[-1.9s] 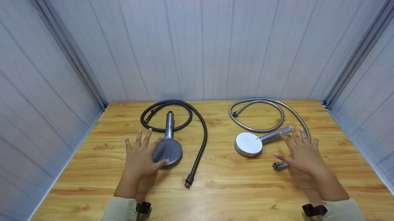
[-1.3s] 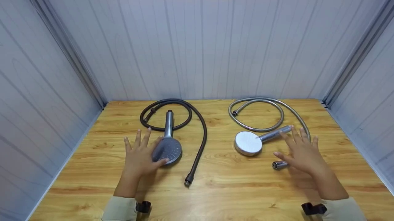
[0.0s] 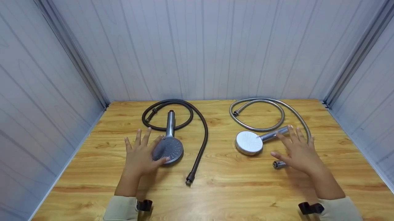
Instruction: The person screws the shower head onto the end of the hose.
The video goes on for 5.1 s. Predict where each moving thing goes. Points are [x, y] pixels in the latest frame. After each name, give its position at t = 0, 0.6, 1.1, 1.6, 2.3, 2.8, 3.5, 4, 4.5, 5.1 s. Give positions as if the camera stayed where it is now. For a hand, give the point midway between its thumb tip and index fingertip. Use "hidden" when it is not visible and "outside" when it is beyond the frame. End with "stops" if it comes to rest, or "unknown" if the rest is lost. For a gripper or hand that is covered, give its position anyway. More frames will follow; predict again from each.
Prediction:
left hand: [164, 146] [163, 146] [163, 146] [163, 145] [164, 144] [165, 144] [165, 142] [165, 140] [168, 140] [172, 139]
right hand: [273, 141] [270, 142] [267, 143] [263, 144] [257, 147] [251, 148] [239, 148] [232, 152] [224, 154] [214, 156]

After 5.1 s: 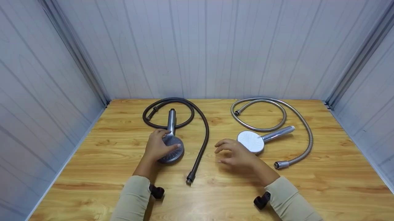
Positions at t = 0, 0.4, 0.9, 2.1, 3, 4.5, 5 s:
dark gray shower head: [171, 135] [171, 135] [173, 135] [175, 140] [174, 142] [172, 145] [172, 145]
right hand: [215, 156] [209, 156] [200, 156] [206, 153] [202, 160] [200, 168] [200, 166]

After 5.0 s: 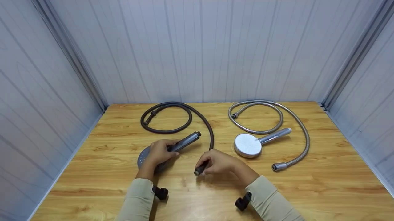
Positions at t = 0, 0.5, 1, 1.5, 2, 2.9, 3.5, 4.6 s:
right hand: [198, 170] [200, 165] [201, 162] [202, 158] [204, 151] [205, 143] stops

